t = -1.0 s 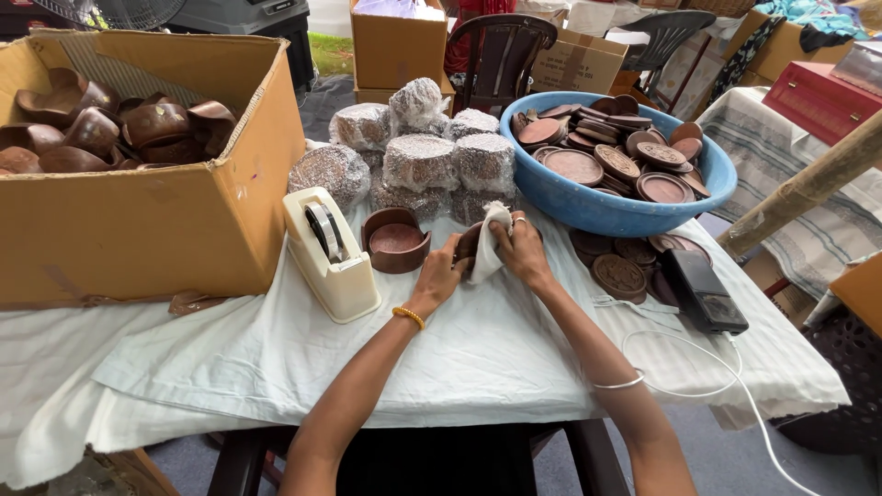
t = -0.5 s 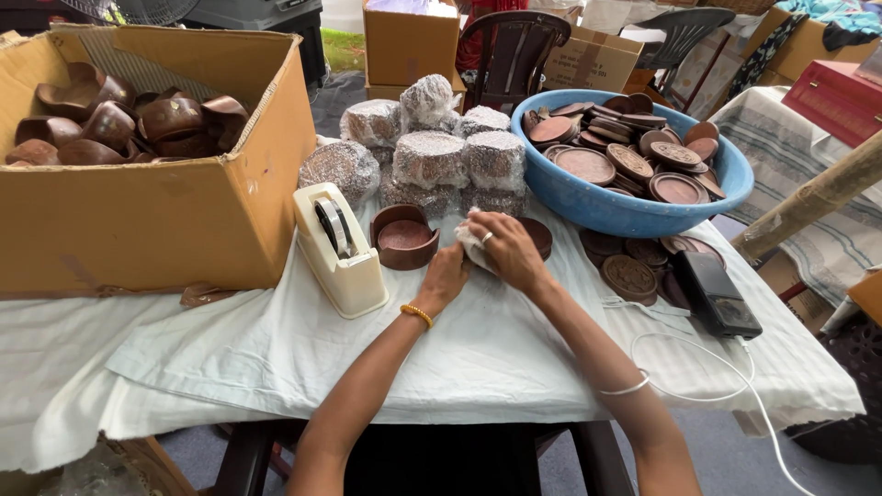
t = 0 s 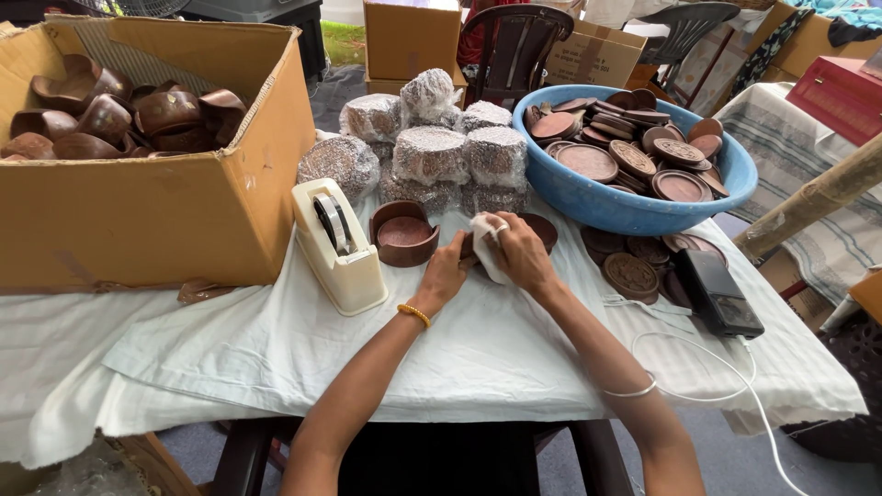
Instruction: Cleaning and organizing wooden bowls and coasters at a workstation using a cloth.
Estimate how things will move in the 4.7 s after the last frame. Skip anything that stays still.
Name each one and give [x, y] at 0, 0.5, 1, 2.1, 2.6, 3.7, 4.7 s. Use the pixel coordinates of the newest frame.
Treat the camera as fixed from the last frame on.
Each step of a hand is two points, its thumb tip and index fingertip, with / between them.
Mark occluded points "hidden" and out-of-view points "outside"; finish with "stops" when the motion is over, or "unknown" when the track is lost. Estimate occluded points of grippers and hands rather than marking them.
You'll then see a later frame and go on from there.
white cleaning cloth: [488, 245] [498, 241] [465, 247] [491, 241] [480, 244] [478, 245] [457, 246]
right hand: [486, 235]/[486, 216] [494, 230]/[497, 225] [473, 246]/[463, 222] [488, 232]/[490, 220] [482, 244]/[471, 217] [480, 250]/[476, 221] [461, 253]/[455, 223]

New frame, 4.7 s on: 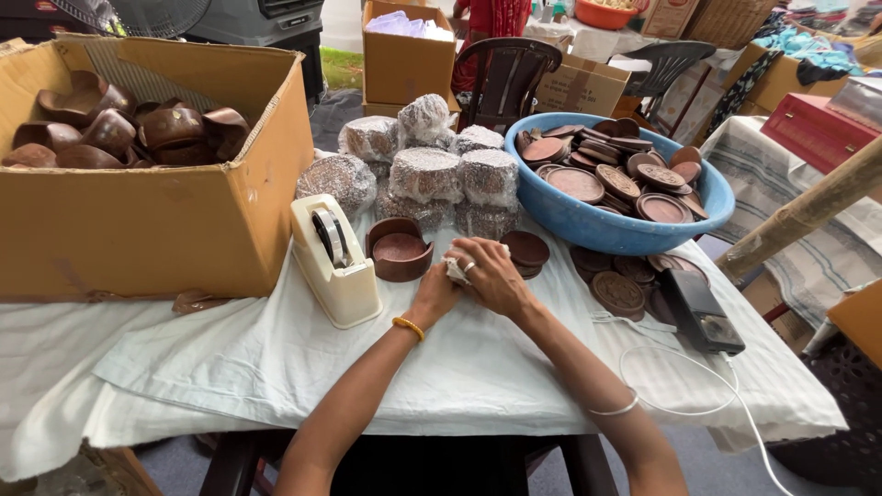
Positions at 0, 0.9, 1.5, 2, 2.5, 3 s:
white cleaning cloth: [456, 269] [468, 273] [492, 256] [476, 265] [483, 263] [490, 262]
round brown wooden coaster: hidden [461, 281] [465, 262] [461, 269] [465, 268] [469, 270]
left hand: [464, 281]/[461, 270] [462, 284]/[463, 271] [474, 271]/[469, 252] [462, 275]/[464, 258] [467, 274]/[462, 260] [469, 271]/[469, 256]
right hand: [460, 275]/[454, 246] [464, 273]/[461, 246] [491, 264]/[491, 243] [478, 271]/[466, 240] [480, 265]/[488, 242] [487, 255]/[486, 244]

